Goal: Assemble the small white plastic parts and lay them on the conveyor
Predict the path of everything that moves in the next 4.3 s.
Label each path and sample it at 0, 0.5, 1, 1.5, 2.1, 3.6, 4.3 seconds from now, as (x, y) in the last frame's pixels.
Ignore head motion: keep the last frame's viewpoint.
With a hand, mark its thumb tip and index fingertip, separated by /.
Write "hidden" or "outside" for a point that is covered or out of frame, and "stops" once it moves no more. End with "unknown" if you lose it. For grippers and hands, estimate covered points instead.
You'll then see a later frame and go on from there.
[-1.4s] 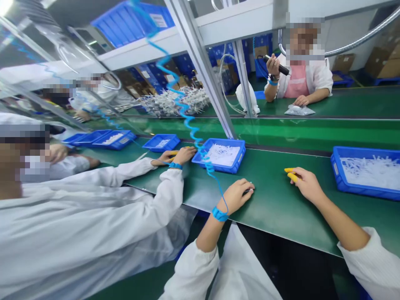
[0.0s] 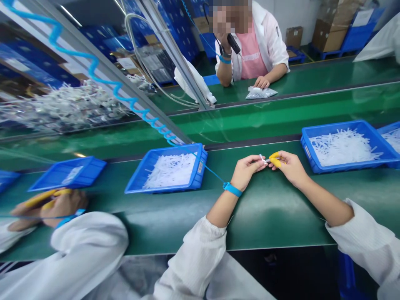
right hand: (269, 160)/(270, 160) (267, 163)/(268, 162) (267, 164)/(267, 163) (267, 165)/(268, 165) (269, 161)/(268, 163) (313, 132)/(308, 129) (319, 146)/(316, 148)

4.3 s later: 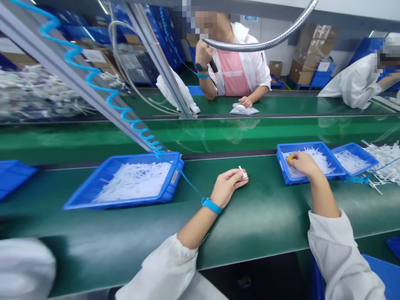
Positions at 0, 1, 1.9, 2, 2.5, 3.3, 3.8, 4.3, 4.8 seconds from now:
right hand: (291, 161)/(289, 162) (247, 175)/(248, 175) (245, 177)/(246, 177) (245, 176)/(245, 174) (245, 177)/(247, 177) (245, 178)/(247, 178) (246, 175)/(245, 175) (247, 174)/(248, 171) (245, 176)/(248, 177)

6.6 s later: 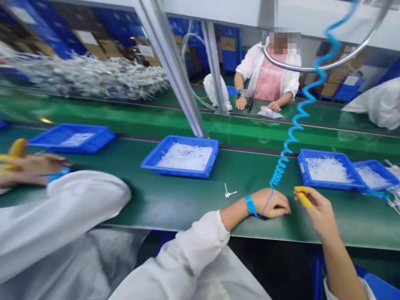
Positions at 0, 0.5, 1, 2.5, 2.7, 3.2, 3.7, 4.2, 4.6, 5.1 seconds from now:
small white plastic assembly: (228, 193) (229, 194) (259, 172) (264, 171) (264, 169) (265, 167) stops
left hand: (288, 211)/(290, 216) (287, 240)/(286, 243) (238, 164)/(245, 159) (264, 168)/(265, 169) stops
right hand: (299, 197)/(296, 192) (236, 195)/(234, 193) (261, 175)/(261, 173) (264, 171)/(266, 164) (265, 168)/(266, 163) stops

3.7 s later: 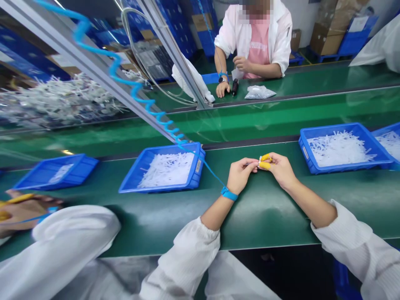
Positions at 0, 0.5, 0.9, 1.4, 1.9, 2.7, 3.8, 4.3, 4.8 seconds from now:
small white plastic assembly: (259, 163) (258, 161) (259, 163) (259, 161) (257, 160) (271, 169) (266, 166) stops
left hand: (258, 163)/(259, 163) (258, 163)/(258, 160) (257, 163)/(258, 165) (257, 161)/(259, 162) (260, 161)/(257, 156) (274, 172)/(271, 172) (269, 169)/(268, 167) stops
right hand: (258, 165)/(261, 161) (259, 163)/(261, 158) (258, 165)/(260, 160) (259, 162)/(260, 159) (305, 136)/(299, 133) (317, 146)/(313, 146) (321, 135)/(318, 132) (272, 169)/(268, 170) (269, 169)/(268, 167)

